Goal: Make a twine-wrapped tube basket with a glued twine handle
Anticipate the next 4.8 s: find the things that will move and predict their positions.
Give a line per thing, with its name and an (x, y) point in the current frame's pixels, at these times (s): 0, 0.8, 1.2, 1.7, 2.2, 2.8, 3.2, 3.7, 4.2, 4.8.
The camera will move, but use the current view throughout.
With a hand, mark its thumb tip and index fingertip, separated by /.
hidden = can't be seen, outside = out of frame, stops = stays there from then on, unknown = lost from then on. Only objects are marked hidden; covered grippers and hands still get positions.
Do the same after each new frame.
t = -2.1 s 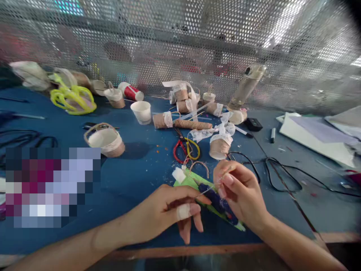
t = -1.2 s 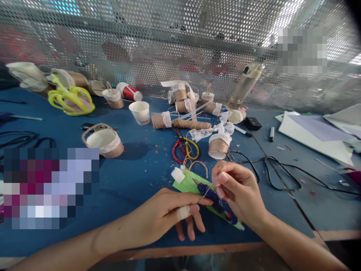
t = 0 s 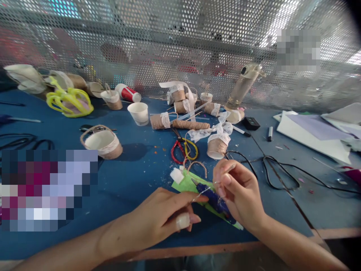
thin metal wire: (203, 193) (205, 200) (201, 202) (199, 193) (199, 194) (198, 189) (197, 190) (199, 197) (199, 207) (200, 190)
left hand: (196, 216)/(208, 203) (197, 210)/(201, 228) (194, 207)/(199, 226) (194, 206)/(201, 208) (193, 199)/(200, 212) (190, 197)/(197, 199) (189, 192)/(192, 202) (194, 204)/(199, 209) (194, 216)/(193, 237) (190, 203)/(195, 201)
right hand: (220, 177)/(223, 177) (208, 198)/(213, 193) (211, 195)/(210, 192) (206, 190)/(212, 188) (206, 191)/(213, 191) (204, 186)/(208, 188) (204, 187)/(206, 189) (202, 193)/(207, 195) (205, 206)/(206, 204) (207, 188)/(214, 188)

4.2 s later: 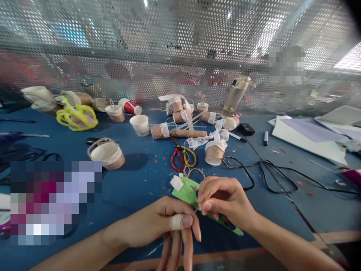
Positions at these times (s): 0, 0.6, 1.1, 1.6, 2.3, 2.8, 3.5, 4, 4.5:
thin metal wire: (196, 210) (197, 194) (198, 192) (200, 195) (198, 202) (188, 215) (184, 216) (185, 216) (189, 220)
left hand: (192, 218)/(192, 241) (189, 207)/(194, 206) (192, 200)/(197, 217) (192, 212)/(201, 208) (197, 215)/(208, 226) (187, 204)/(185, 202) (183, 189)/(182, 198) (182, 191)/(185, 200) (188, 205)/(182, 205)
right hand: (200, 207)/(201, 205) (203, 191)/(210, 191) (205, 184)/(208, 189) (205, 188)/(210, 191) (202, 185)/(204, 189) (183, 213)/(190, 209) (186, 206)/(186, 211) (186, 206)/(186, 213) (187, 208)/(189, 210)

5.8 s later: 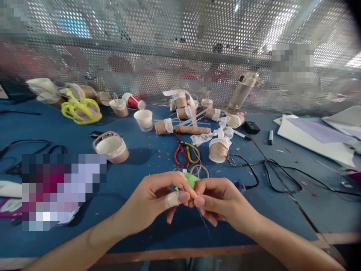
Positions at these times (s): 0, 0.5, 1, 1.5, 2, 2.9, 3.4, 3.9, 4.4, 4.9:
thin metal wire: (202, 216) (204, 218) (205, 213) (204, 214) (216, 223) (234, 235) (229, 227) (227, 202) (212, 195) (205, 184)
left hand: (189, 195)/(196, 202) (191, 199)/(190, 201) (188, 195)/(197, 202) (188, 195)/(183, 198) (185, 197)/(188, 201) (190, 201)/(188, 204) (189, 203)/(191, 206) (182, 194)/(184, 195) (182, 198)/(188, 197) (182, 213)/(190, 206)
right hand: (194, 199)/(198, 208) (190, 206)/(198, 211) (196, 198)/(200, 210) (192, 204)/(198, 210) (196, 203)/(203, 213) (196, 203)/(200, 213) (194, 202)/(197, 212) (203, 199)/(195, 198) (198, 198)/(193, 201) (202, 188)/(201, 205)

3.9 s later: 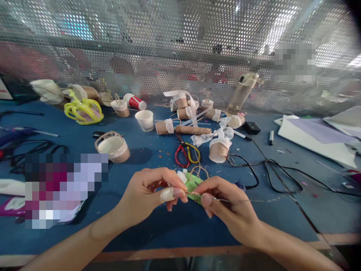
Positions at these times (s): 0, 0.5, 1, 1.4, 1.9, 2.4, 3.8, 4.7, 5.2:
thin metal wire: (227, 200) (212, 194) (205, 183) (210, 179) (211, 182) (217, 179) (222, 182) (230, 193) (224, 180)
left hand: (183, 193)/(184, 194) (182, 197)/(188, 196) (183, 211)/(190, 205) (193, 197)/(194, 190) (195, 192)/(192, 206) (193, 194)/(192, 207) (192, 196)/(194, 206) (189, 197)/(193, 195) (192, 194)/(194, 202)
right hand: (203, 198)/(195, 197) (198, 197)/(194, 200) (202, 187)/(201, 204) (202, 180)/(208, 198) (200, 188)/(199, 202) (199, 191)/(196, 191) (199, 197)/(196, 193) (197, 196)/(198, 200) (199, 194)/(199, 193)

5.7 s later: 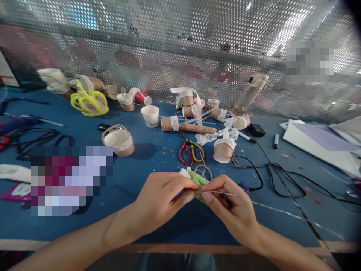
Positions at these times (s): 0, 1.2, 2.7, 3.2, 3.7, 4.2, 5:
thin metal wire: (254, 202) (245, 186) (236, 178) (234, 193) (234, 193) (231, 196) (233, 198)
left hand: (194, 190)/(197, 191) (196, 196)/(201, 196) (202, 198)/(201, 214) (199, 198)/(200, 202) (201, 199)/(202, 214) (198, 197)/(200, 202) (201, 206)/(201, 215)
right hand: (204, 194)/(203, 196) (207, 195)/(205, 195) (207, 199)/(201, 198) (206, 197)/(206, 195) (208, 202)/(206, 199) (209, 199)/(206, 196) (208, 204)/(206, 204)

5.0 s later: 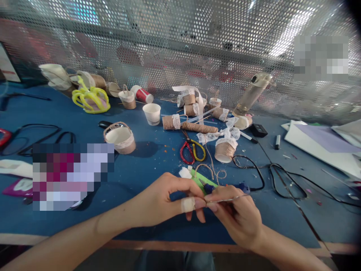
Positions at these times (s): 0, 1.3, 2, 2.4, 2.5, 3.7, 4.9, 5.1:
thin metal wire: (236, 198) (228, 191) (243, 192) (234, 195) (234, 193) (233, 191) (238, 192) (235, 192)
left hand: (204, 205)/(203, 214) (204, 196)/(206, 204) (197, 195)/(201, 194) (204, 197)/(206, 214) (201, 194)/(206, 203) (194, 192)/(206, 189) (203, 192)/(204, 212) (204, 194)/(204, 209)
right hand: (210, 203)/(208, 203) (209, 195)/(207, 197) (209, 194)/(207, 196) (207, 195)/(207, 196) (208, 194)/(208, 194) (207, 191)/(207, 191) (210, 195)/(207, 194) (208, 194)/(206, 194)

